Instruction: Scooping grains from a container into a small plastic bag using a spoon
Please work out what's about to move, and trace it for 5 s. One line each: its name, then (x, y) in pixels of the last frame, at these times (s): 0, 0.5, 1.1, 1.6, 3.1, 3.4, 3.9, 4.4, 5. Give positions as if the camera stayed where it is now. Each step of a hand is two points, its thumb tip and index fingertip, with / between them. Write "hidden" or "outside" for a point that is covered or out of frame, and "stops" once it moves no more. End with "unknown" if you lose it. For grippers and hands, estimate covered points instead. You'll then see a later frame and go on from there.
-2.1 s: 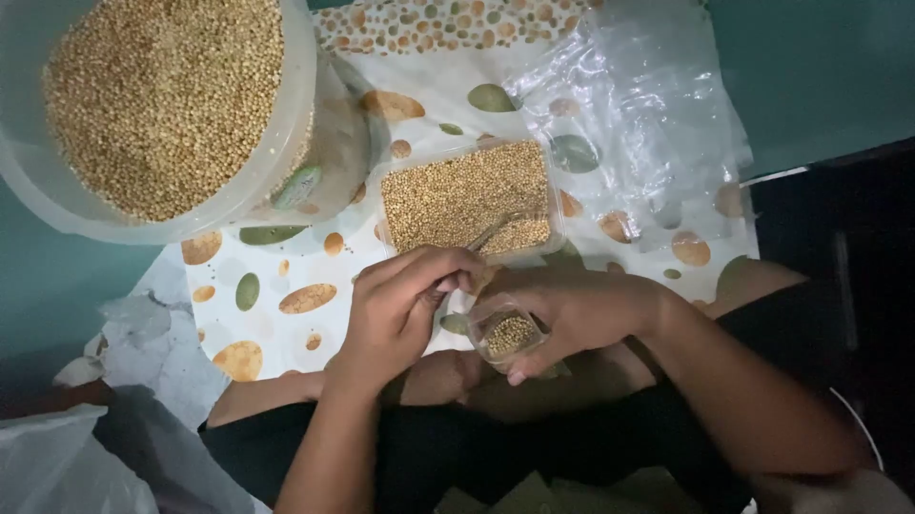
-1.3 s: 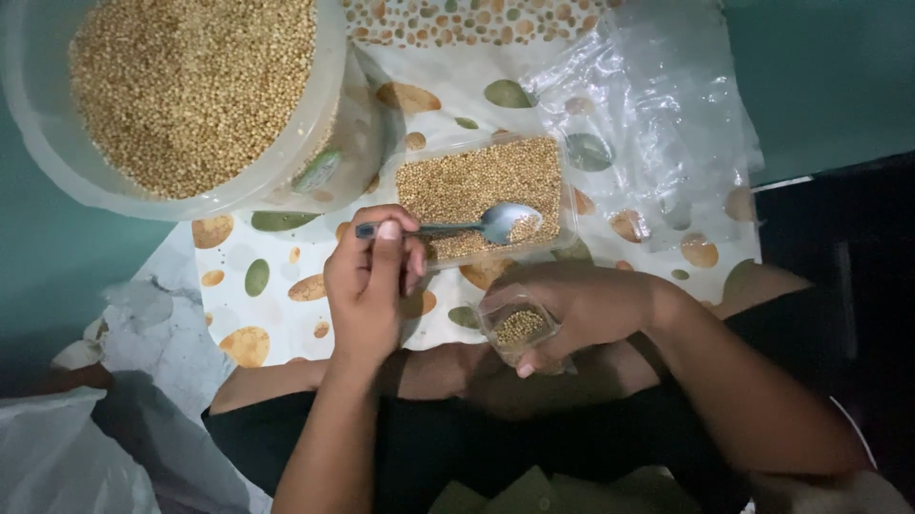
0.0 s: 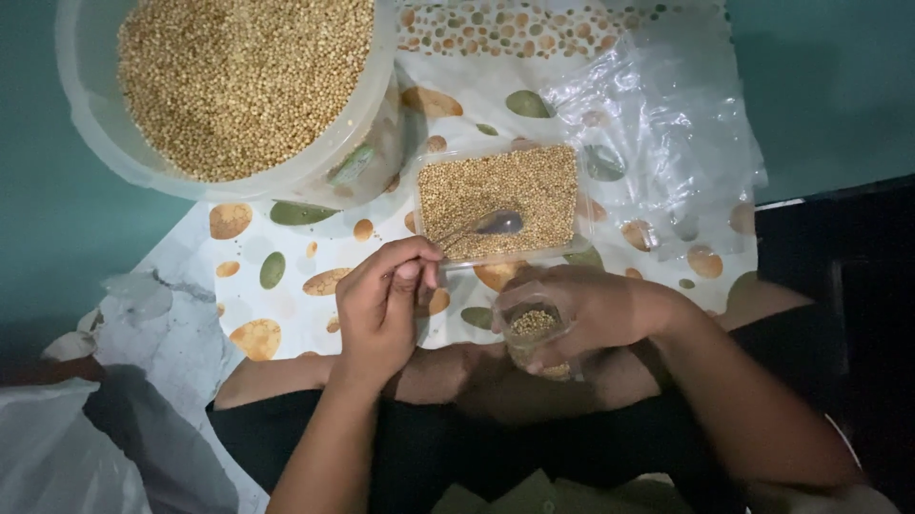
metal spoon: (450, 240) (459, 230) (442, 236) (450, 277) (448, 241) (442, 272) (472, 244) (500, 240) (484, 233)
left hand: (405, 258)/(440, 255) (414, 239)/(443, 237) (371, 246)/(401, 248) (365, 305)/(403, 297) (378, 258)/(404, 260) (358, 293)/(396, 296) (426, 282)/(457, 269) (466, 269)/(491, 252) (433, 249)/(455, 247)
right hand: (528, 380)/(488, 310) (532, 373)/(494, 315) (524, 367)/(497, 325) (526, 361)/(499, 323) (528, 360)/(492, 308) (535, 360)/(493, 323) (529, 363)/(497, 322) (528, 353)/(496, 322) (530, 363)/(494, 325)

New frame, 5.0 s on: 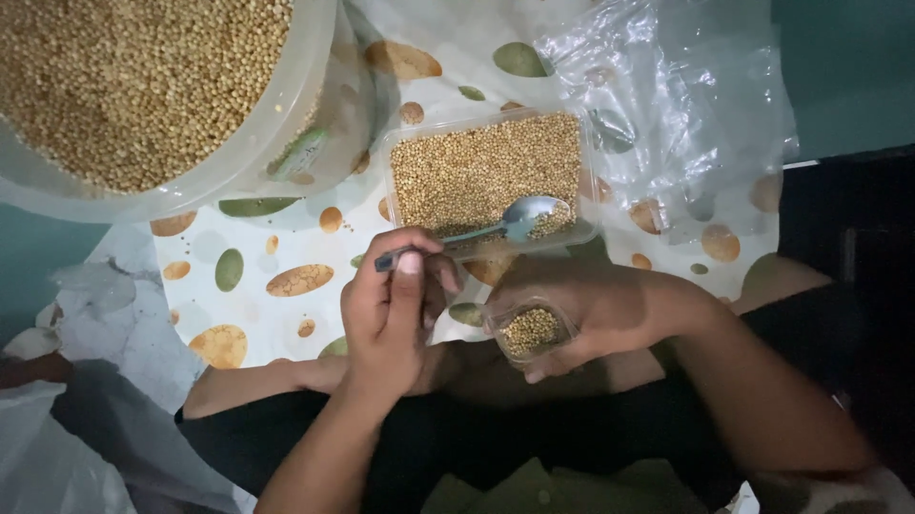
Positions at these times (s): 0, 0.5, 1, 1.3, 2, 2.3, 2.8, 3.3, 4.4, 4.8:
metal spoon: (472, 236) (436, 266) (446, 248) (488, 228) (505, 225) (485, 220) (431, 229) (431, 300) (404, 267) (421, 239)
left hand: (410, 258)/(437, 252) (337, 294)/(373, 288) (363, 306)/(395, 280) (442, 266)/(470, 248) (462, 231)/(486, 228) (424, 211)/(453, 216) (342, 227)/(376, 233) (335, 332)/(385, 313) (380, 339)/(409, 310) (401, 288)/(428, 273)

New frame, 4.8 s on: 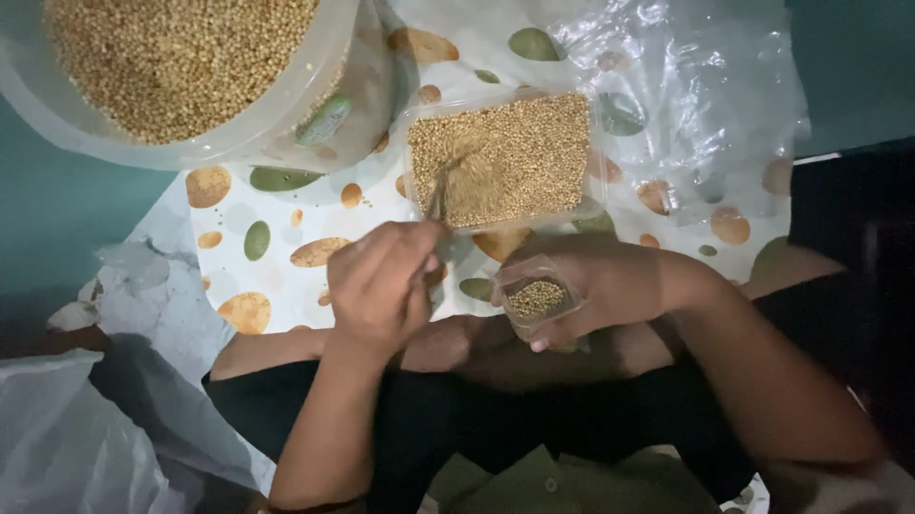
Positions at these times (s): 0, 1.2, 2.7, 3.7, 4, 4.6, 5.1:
metal spoon: (435, 201) (494, 180) (414, 196) (418, 202) (425, 205) (431, 227) (420, 194)
small clear plastic bag of grains: (538, 301) (539, 309) (540, 312) (521, 316) (543, 306) stops
left hand: (415, 245)/(440, 234) (463, 237)/(500, 210) (337, 197)/(371, 195) (352, 219)/(386, 212) (360, 212)/(394, 209) (337, 252)/(375, 247) (356, 214)/(390, 206)
right hand: (535, 345)/(497, 298) (544, 352)/(496, 287) (511, 346)/(484, 269) (511, 338)/(469, 272) (544, 340)/(496, 268) (516, 320)/(495, 247) (512, 322)/(492, 251)

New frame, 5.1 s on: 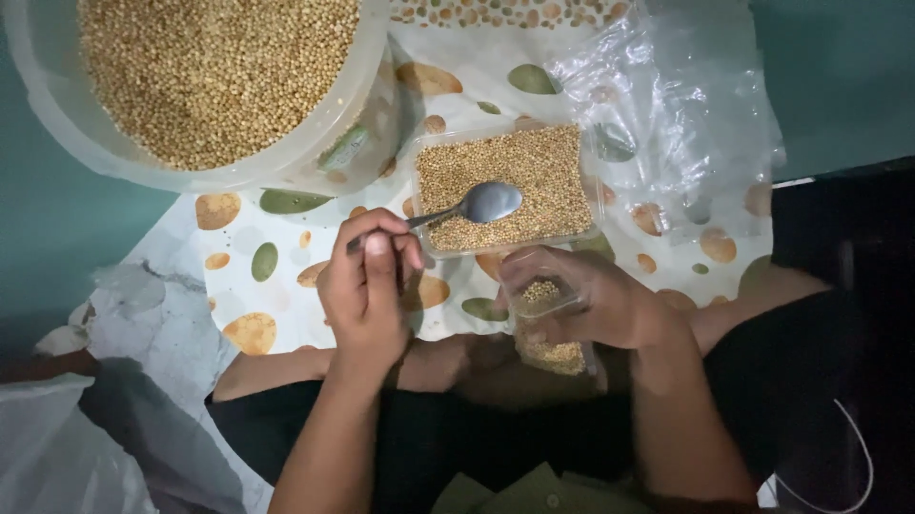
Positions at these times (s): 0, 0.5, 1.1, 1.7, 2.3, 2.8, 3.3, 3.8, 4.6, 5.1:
metal spoon: (435, 217) (439, 221) (441, 261) (465, 214) (456, 223) (475, 259) (472, 222) (470, 228) (478, 223) (479, 227)
left hand: (374, 236)/(406, 229) (376, 233)/(406, 230) (351, 276)/(391, 274) (405, 231)/(434, 222) (387, 235)/(414, 231) (397, 280)/(434, 278) (413, 244)/(443, 230) (400, 246)/(428, 242) (418, 246)/(450, 234) (416, 240)/(446, 235)
right hand: (520, 340)/(498, 271) (517, 342)/(495, 275) (519, 352)/(496, 281) (515, 345)/(494, 273) (538, 343)/(515, 272) (535, 334)/(511, 257) (535, 338)/(519, 264) (537, 334)/(512, 268) (531, 336)/(515, 266) (531, 335)/(512, 274)

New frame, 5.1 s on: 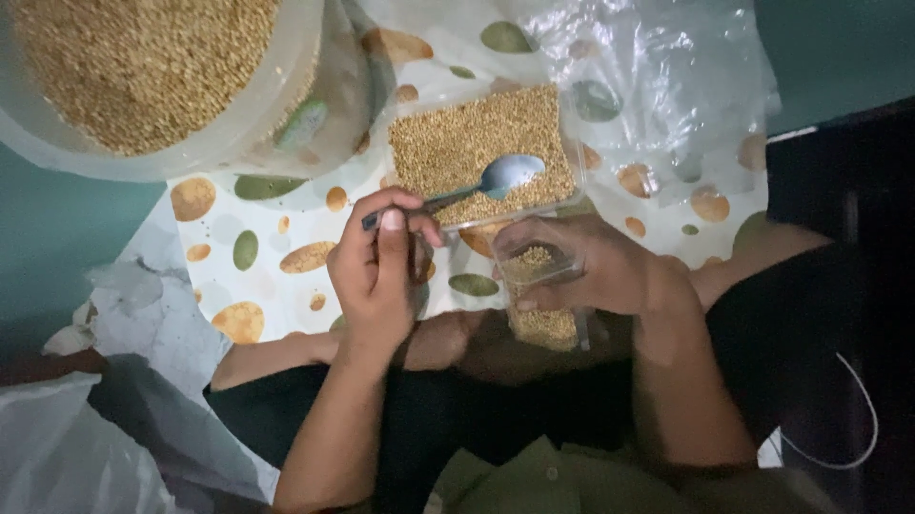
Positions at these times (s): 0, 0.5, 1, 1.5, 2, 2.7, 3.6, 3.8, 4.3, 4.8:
metal spoon: (453, 197) (434, 227) (453, 196) (463, 197) (439, 220) (466, 191) (469, 193) (450, 197) (441, 232) (427, 210)
left hand: (388, 215)/(419, 207) (345, 248)/(384, 242) (388, 222)/(422, 209) (401, 213)/(431, 206) (347, 235)/(383, 227) (401, 221)/(437, 201) (398, 207)/(431, 199) (368, 212)/(407, 200) (345, 253)/(391, 244) (324, 232)/(369, 218)
right hand: (516, 305)/(495, 244) (520, 307)/(499, 240) (520, 306)/(496, 241) (515, 307)/(497, 241) (516, 306)/(498, 233) (518, 310)/(495, 237) (516, 310)/(491, 236) (515, 308)/(497, 236) (522, 304)/(498, 230) (526, 340)/(503, 273)

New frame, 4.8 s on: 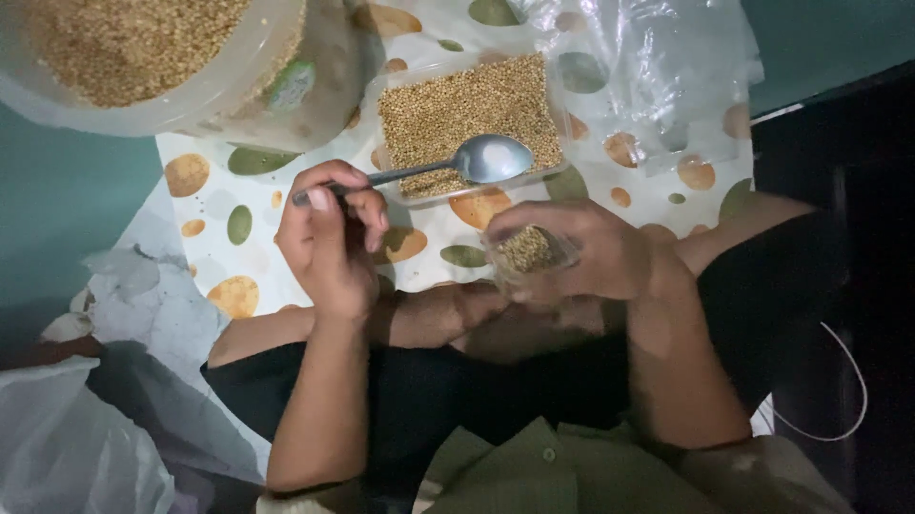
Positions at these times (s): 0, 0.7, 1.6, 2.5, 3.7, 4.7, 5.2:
metal spoon: (415, 170) (413, 180) (414, 164) (389, 159) (381, 152) (403, 190) (415, 153)
small clear plastic bag of grains: (528, 256) (638, 262) (584, 286) (507, 249) (505, 242) (511, 246) (513, 247)
left hand: (312, 189)/(358, 179) (329, 203)/(371, 187) (346, 187)/(379, 171) (317, 161)/(356, 161) (306, 177)/(346, 172) (308, 213)/(357, 207) (351, 176)/(388, 171)
right hand: (515, 299)/(491, 234) (626, 287)/(657, 199) (579, 317)/(523, 261) (523, 286)/(478, 270) (518, 277)/(469, 247) stops

